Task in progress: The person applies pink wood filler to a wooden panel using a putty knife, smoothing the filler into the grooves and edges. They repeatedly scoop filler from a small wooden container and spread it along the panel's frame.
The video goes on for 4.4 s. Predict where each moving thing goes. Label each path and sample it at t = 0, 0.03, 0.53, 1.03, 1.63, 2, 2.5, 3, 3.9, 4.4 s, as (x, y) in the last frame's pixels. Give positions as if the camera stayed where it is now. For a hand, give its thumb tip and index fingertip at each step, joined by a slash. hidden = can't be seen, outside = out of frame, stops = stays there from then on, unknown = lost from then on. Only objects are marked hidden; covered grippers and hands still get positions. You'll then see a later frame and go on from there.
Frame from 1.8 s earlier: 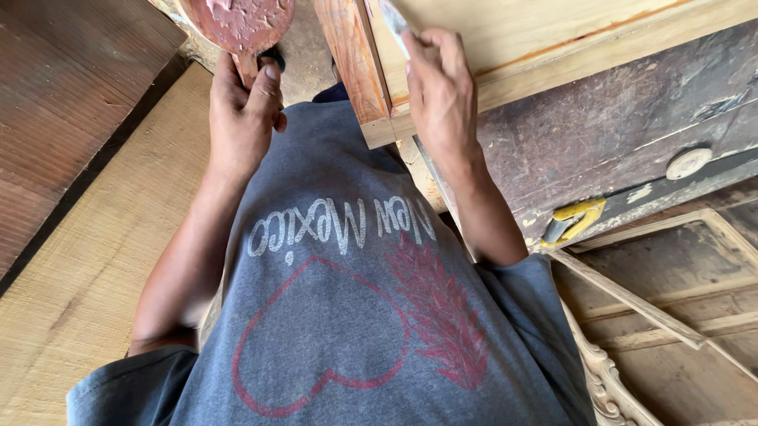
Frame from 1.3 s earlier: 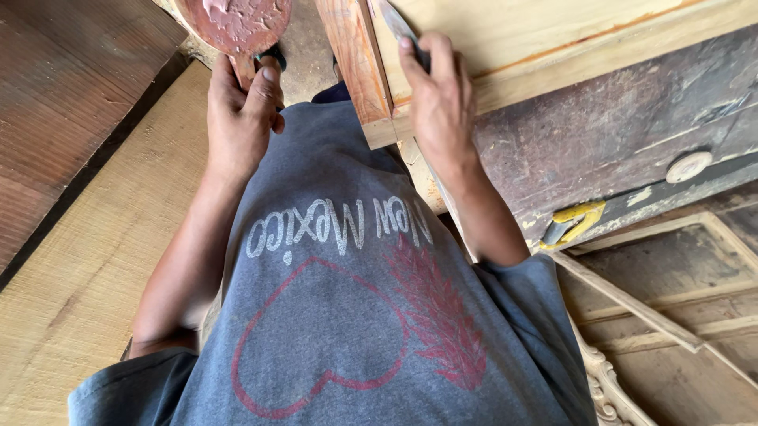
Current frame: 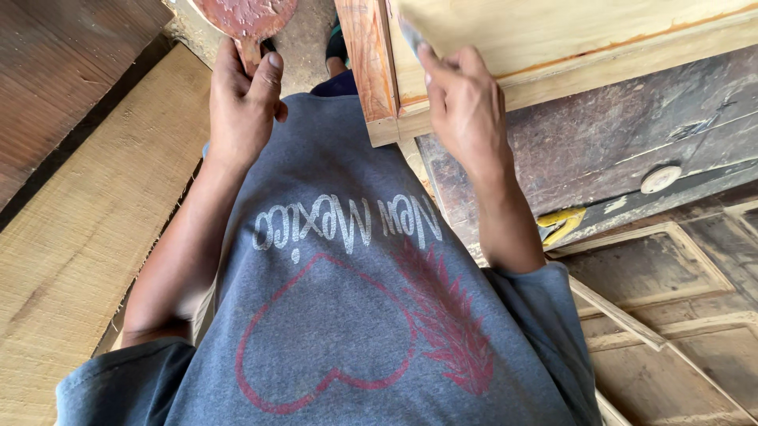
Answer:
round wooden paddle with pink filler: (244, 9) (245, 12) (248, 25) (245, 33) (251, 26) (243, 16) (249, 16) (251, 13) (235, 14) (273, 31)
black-handled putty knife: (419, 47) (417, 40) outside outside outside (444, 4) hidden hidden (444, 3) (449, 11)
left hand: (274, 52)/(265, 39) (275, 53)/(266, 40) (274, 61)/(264, 47) (272, 65)/(260, 50) (277, 60)/(264, 42) (277, 63)/(267, 49) (282, 67)/(270, 52) (283, 66)/(271, 44) (270, 66)/(261, 51) (289, 74)/(286, 62)
right hand: (427, 77)/(423, 51) (425, 75)/(424, 45) outside outside (465, 0)/outside (468, 10)/outside outside/(453, 4) unknown

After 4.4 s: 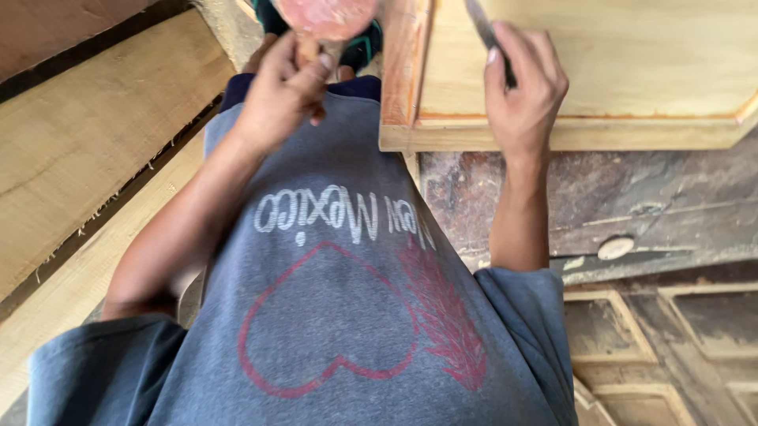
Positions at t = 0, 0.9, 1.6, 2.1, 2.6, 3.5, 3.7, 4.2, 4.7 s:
round wooden paddle with pink filler: (324, 12) (311, 20) (302, 17) (303, 10) outside (342, 10) (331, 1) (323, 4) outside
black-handled putty knife: (491, 40) (508, 23) (515, 25) (510, 27) (605, 43) (483, 63) (462, 67) (446, 42) (454, 78)
left hand: (329, 56)/(326, 45) (321, 55)/(320, 41) (312, 51)/(310, 41) (317, 51)/(312, 43) (313, 47)/(308, 28) (348, 67)/(339, 56) (340, 70)/(332, 62) (331, 75)/(325, 61) (308, 53)/(305, 47)
right hand: (496, 50)/(493, 21) (499, 30)/(485, 0) (499, 26)/outside (505, 29)/outside (602, 61)/(615, 26) (479, 56)/(475, 40) (465, 81)/(470, 59) (443, 56)/(450, 31) (456, 88)/(464, 65)

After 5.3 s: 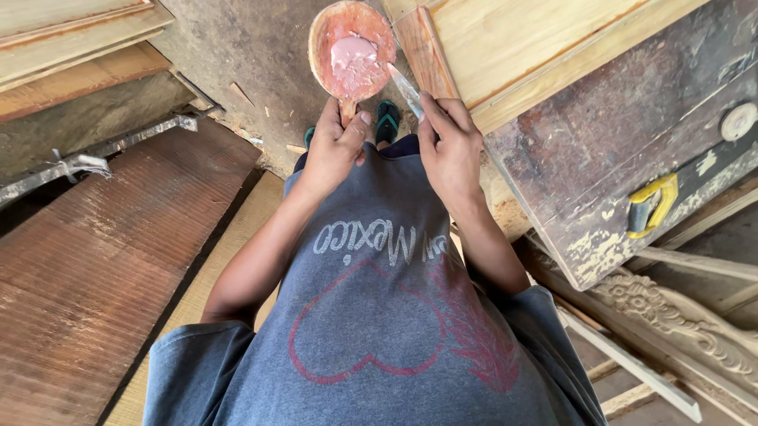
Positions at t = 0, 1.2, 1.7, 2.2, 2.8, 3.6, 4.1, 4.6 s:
round wooden paddle with pink filler: (353, 52) (372, 25) (364, 20) (356, 18) (351, 24) (350, 33) (353, 41) (359, 39)
black-handled putty knife: (413, 101) (463, 37) (469, 46) (458, 39) (467, 51) (480, 53) hidden hidden
left hand: (365, 113)/(364, 100) (390, 64)/(380, 59) (385, 49)/(376, 45) (382, 44)/(368, 38) (376, 45)/(365, 41) (372, 49)/(362, 44) (372, 51)/(364, 50) (381, 44)/(371, 42)
right hand: (428, 118)/(425, 93) (477, 54)/(474, 36) (465, 54)/(462, 46) (462, 50)/(456, 38) (468, 55)/(463, 49) (484, 54)/(474, 48) unknown

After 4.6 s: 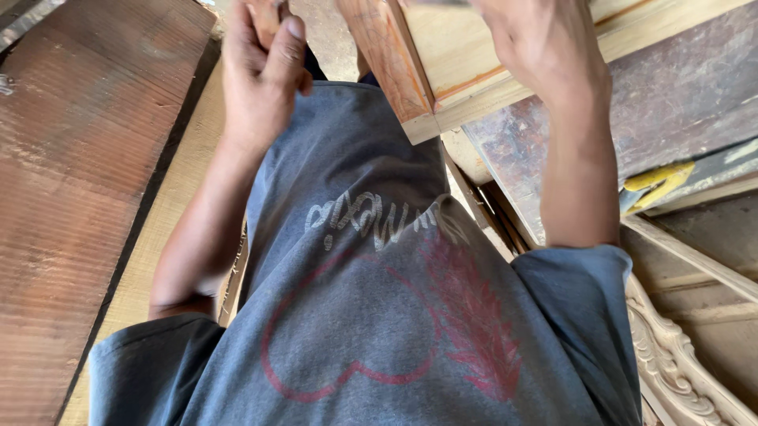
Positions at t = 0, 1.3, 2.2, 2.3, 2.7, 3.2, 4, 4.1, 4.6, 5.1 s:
round wooden paddle with pink filler: (264, 9) (292, 4) (282, 19) (282, 21) (288, 20) (290, 24) (279, 27) (280, 28) (272, 21) hidden
black-handled putty knife: hidden (451, 43) (462, 74) (453, 85) (459, 93) (452, 98) (461, 88) (457, 101) (449, 112) (447, 98)
left hand: (299, 24)/(289, 5) (321, 38)/(310, 11) (312, 32)/(304, 23) (313, 31)/(306, 24) (317, 29)/(309, 26) (320, 30)/(311, 27) (308, 25)/(300, 30) (309, 22)/(300, 32) (302, 16)/(292, 31) (304, 19)/(296, 45)

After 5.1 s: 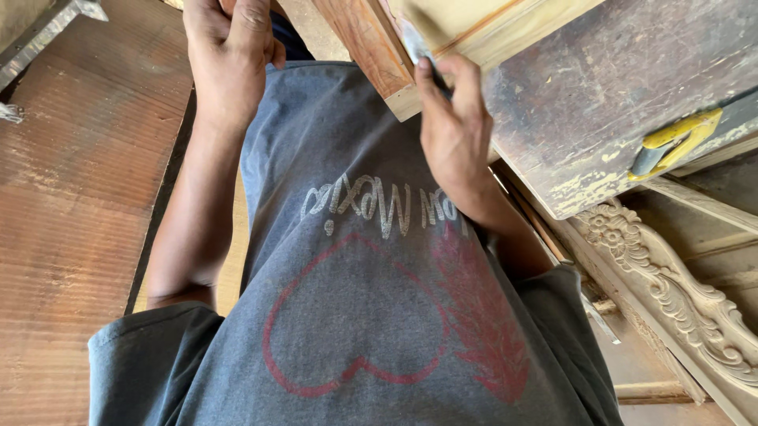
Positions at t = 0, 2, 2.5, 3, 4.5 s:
black-handled putty knife: (425, 60) (446, 26) (444, 14) (441, 2) hidden
left hand: outside/(255, 21) (218, 1)/(219, 34) (218, 4)/(210, 37) outside unknown
right hand: (424, 85)/(421, 68) (496, 19)/(483, 27) unknown

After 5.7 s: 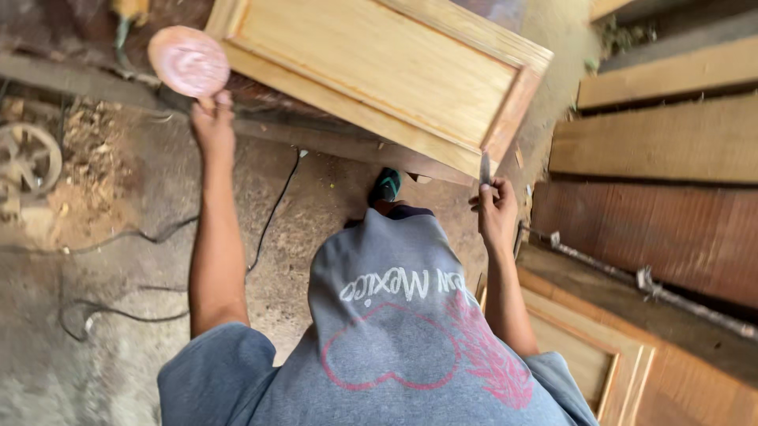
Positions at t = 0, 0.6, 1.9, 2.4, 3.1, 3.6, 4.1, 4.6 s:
round wooden paddle with pink filler: (189, 63) outside outside (478, 1) (505, 20) (502, 22) stops
black-handled putty knife: (486, 180) (491, 186) (516, 160) (512, 116) (518, 83) (512, 92) stops
light wooden framed panel: (377, 65) (370, 51) (389, 60) (419, 61) (435, 52) stops
left hand: (224, 95)/(222, 96) (216, 20)/(208, 11) (258, 43)/(252, 33) (454, 20)/(453, 5) (490, 26)/(493, 7) stops
right hand: (483, 187)/(485, 184) (495, 179)/(495, 177) (511, 165)/(519, 162) (505, 127)/(517, 115) (508, 95)/(519, 82) (499, 97)/(509, 87) stops

